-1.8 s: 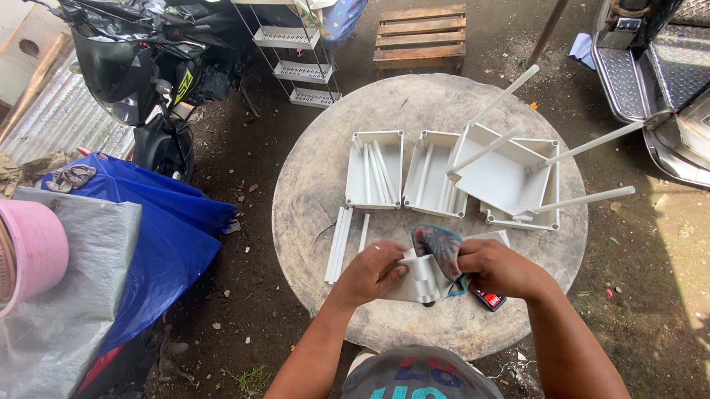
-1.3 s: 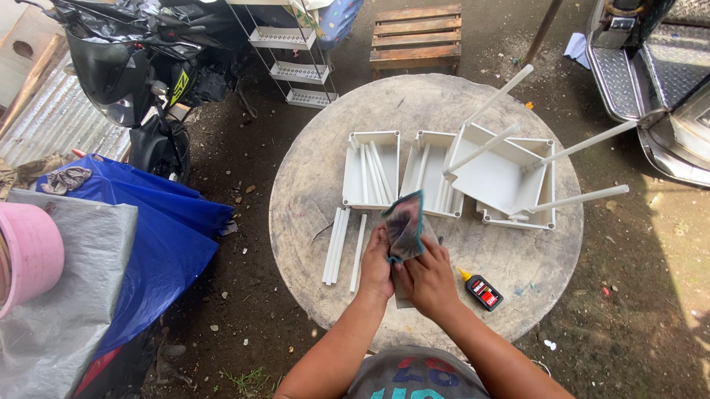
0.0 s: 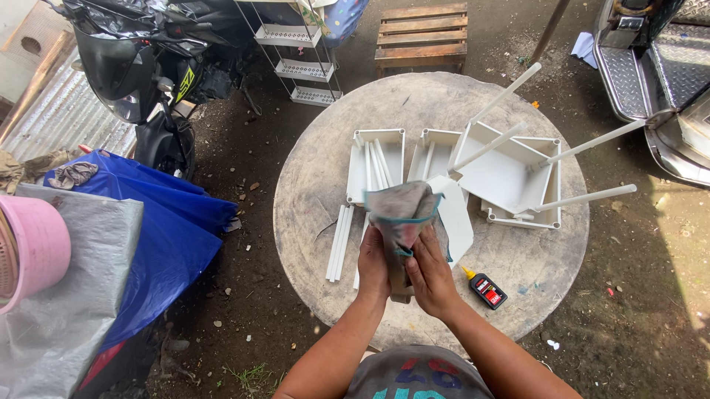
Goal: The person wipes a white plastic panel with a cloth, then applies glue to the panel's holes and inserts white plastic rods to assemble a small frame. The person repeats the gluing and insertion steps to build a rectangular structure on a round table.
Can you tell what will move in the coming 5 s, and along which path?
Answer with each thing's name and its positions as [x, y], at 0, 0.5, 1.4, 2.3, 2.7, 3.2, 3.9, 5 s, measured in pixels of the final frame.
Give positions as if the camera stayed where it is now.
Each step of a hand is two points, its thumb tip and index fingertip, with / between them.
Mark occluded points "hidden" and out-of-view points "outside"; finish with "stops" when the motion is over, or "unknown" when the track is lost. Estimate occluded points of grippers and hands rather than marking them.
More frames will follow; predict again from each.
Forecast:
white plastic tray: [428, 229] [397, 219] [425, 259] [425, 211] [421, 175] [425, 227] [419, 203] [443, 285]
patterned cloth with teal trim: [405, 216] [426, 214] [473, 207] [487, 222] [437, 263] [512, 195] [470, 224] [394, 236]
left hand: [372, 230]/[388, 221] [352, 230]/[366, 224] [368, 247]/[385, 251] [357, 252]/[373, 237] [346, 225]/[367, 215] [359, 241]/[376, 234] [337, 220]/[338, 222] [419, 266]/[406, 241]
right hand: [413, 253]/[416, 223] [416, 258]/[417, 236] [476, 218]/[473, 213] [485, 225]/[471, 215] [436, 262]/[434, 240] [519, 201]/[489, 189] [449, 258]/[445, 254] [412, 260]/[410, 239]

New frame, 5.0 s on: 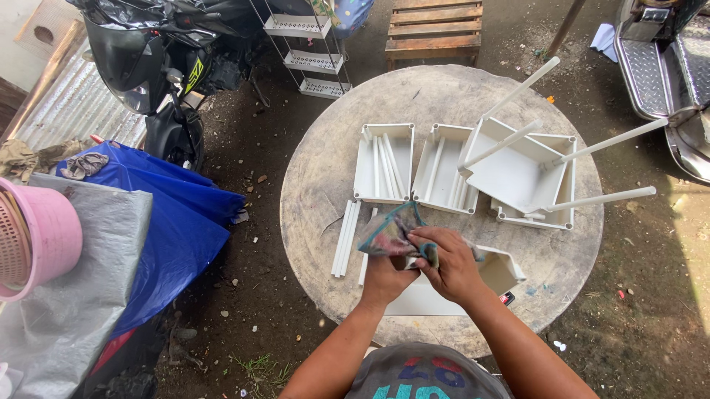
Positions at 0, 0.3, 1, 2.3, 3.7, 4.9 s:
white plastic tray: [446, 284] [416, 266] [415, 284] [458, 242] [513, 216] [467, 278]
patterned cloth with teal trim: [396, 235] [439, 226] [474, 279] hidden [582, 233] [448, 234]
left hand: [421, 265]/[409, 239] [397, 268]/[369, 220] [373, 248]/[360, 222] [390, 259]/[389, 240] [415, 250]/[395, 213] [421, 255]/[426, 230]
right hand: [414, 259]/[413, 238] [454, 234]/[459, 253] [454, 274]/[463, 282] [454, 257]/[438, 244] [554, 221]/[557, 221] [442, 274]/[447, 250]

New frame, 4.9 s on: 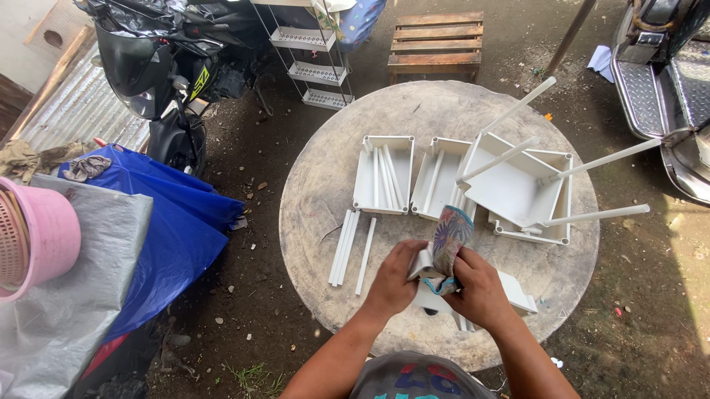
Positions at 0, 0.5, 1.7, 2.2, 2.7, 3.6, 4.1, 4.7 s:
white plastic tray: [466, 292] [464, 295] [420, 278] [438, 238] [431, 242] [466, 267] [457, 258] [405, 233]
patterned cloth with teal trim: [448, 246] [425, 247] [506, 292] [538, 256] [551, 222] [443, 258] [457, 243] [461, 232]
left hand: [421, 266]/[427, 242] [416, 276]/[414, 250] [355, 252]/[352, 230] [371, 242]/[355, 223] [386, 259]/[373, 230] [423, 279]/[412, 245] [416, 276]/[404, 241] [351, 252]/[345, 228]
right hand: [442, 286]/[447, 262] [419, 290]/[432, 264] [506, 279]/[480, 268] [535, 244]/[515, 230] [511, 246]/[517, 239] [418, 288]/[415, 276] [430, 263]/[434, 245] [426, 276]/[444, 265]

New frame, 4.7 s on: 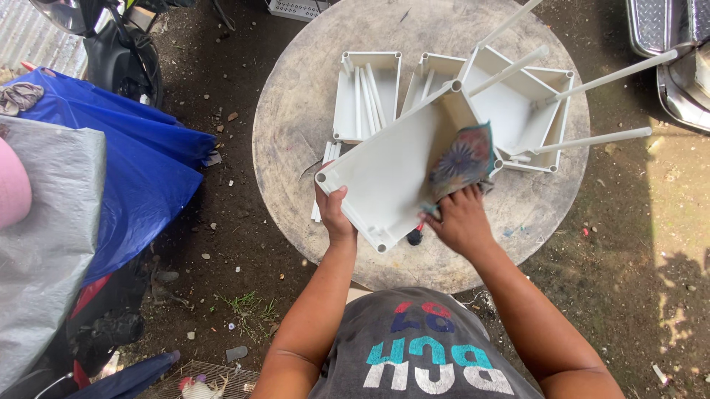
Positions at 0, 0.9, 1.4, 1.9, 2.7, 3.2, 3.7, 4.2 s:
white plastic tray: [399, 168] [366, 198] [320, 210] [343, 218] [398, 236] [358, 246] [294, 244] [327, 177]
patterned cloth with teal trim: [461, 166] [515, 207] stops
white tray with four rods attached: [508, 100] [508, 100] [508, 100] [508, 100] [500, 104] [465, 127] [412, 179] [434, 182]
black and red brush: [416, 232] [416, 232] [417, 201] [518, 199] [518, 176] stops
left hand: [340, 191]/[333, 164] [310, 188]/[313, 166] [270, 198]/[276, 177] [295, 209]/[299, 190] [362, 210]/[360, 196] [314, 234]/[317, 214] [247, 226]/[255, 204] [255, 168]/[267, 154]
right hand: [420, 214]/[438, 201] [520, 208]/[525, 219] [405, 240]/[416, 223] [471, 208]/[491, 201] [564, 144]/[565, 146] [545, 173]/[544, 173] [469, 215]/[471, 218] [483, 222]/[516, 206]

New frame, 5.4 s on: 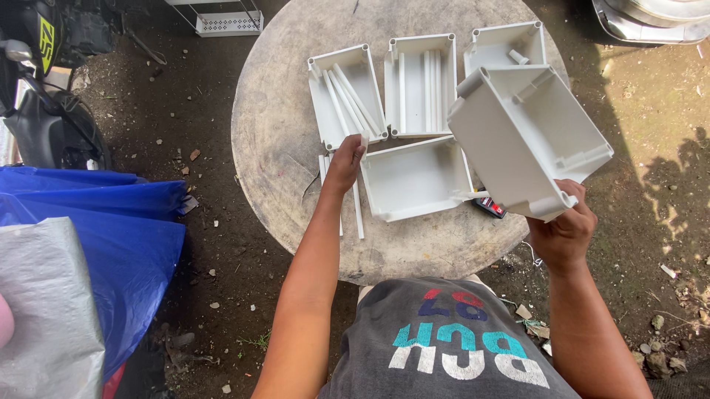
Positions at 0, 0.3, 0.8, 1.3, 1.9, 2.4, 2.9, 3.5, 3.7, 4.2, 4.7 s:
white plastic tray: [530, 139] [576, 110] [468, 164] [464, 171] [493, 175] [473, 154] [460, 162] [403, 188] stops
white tray with four rods attached: [416, 177] [375, 215] [365, 255] [366, 250] [375, 261] [380, 278] [380, 279] [377, 281] [373, 279] [359, 273] [350, 275]
black glue bottle with yellow nozzle: [490, 205] [490, 205] [490, 205] [490, 205] [490, 205] [490, 205] [490, 205] [497, 223] [507, 215] [523, 177] [488, 162]
left hand: [365, 144]/[365, 138] [390, 148]/[386, 150] [418, 159]/[411, 159] [423, 165]/[414, 164] [433, 174]/[418, 180] [416, 194]/[404, 203] [415, 194]/[400, 201] [422, 194]/[407, 199] [424, 195]/[410, 198] [422, 199]/[409, 196] [420, 201]/[408, 199]
right hand: [523, 201]/[530, 194] [565, 183]/[584, 162] [469, 208]/[471, 196] [506, 160]/[496, 154] [508, 173]/[498, 158] [487, 145]/[477, 131] [498, 145]/[485, 140] [489, 231]/[509, 213] [496, 221]/[509, 207] [522, 186]/[543, 160] [484, 168]/[503, 144]

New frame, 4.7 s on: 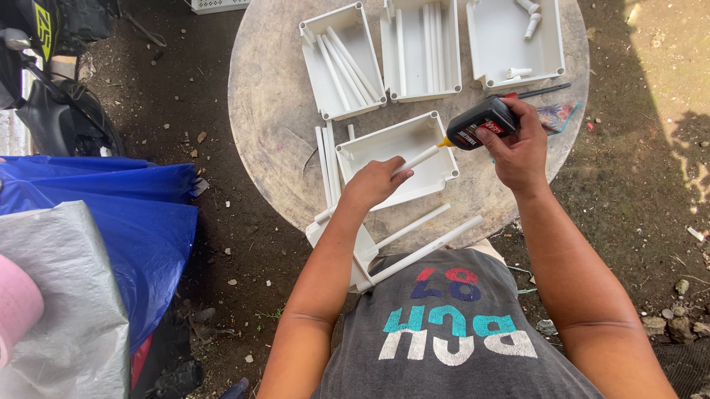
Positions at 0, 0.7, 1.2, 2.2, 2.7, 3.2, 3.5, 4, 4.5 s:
white tray with four rods attached: [348, 250] [347, 250] [347, 250] [350, 250] [340, 238] [331, 227] stops
black glue bottle with yellow nozzle: [481, 123] [465, 132] [464, 131] [467, 128] [520, 133] [498, 144] [495, 138] [497, 143] [503, 144]
left hand: [414, 171]/[403, 170] [413, 171]/[402, 171] [415, 170]/[402, 169] [412, 168]/[400, 168] [458, 238]/[452, 214] [432, 190]/[428, 178] stops
right hand: [480, 131]/[500, 103] [464, 140]/[482, 111] [457, 142]/[474, 111] [461, 137]/[478, 109] [520, 139]/[547, 116] [495, 154]/[519, 125] stops

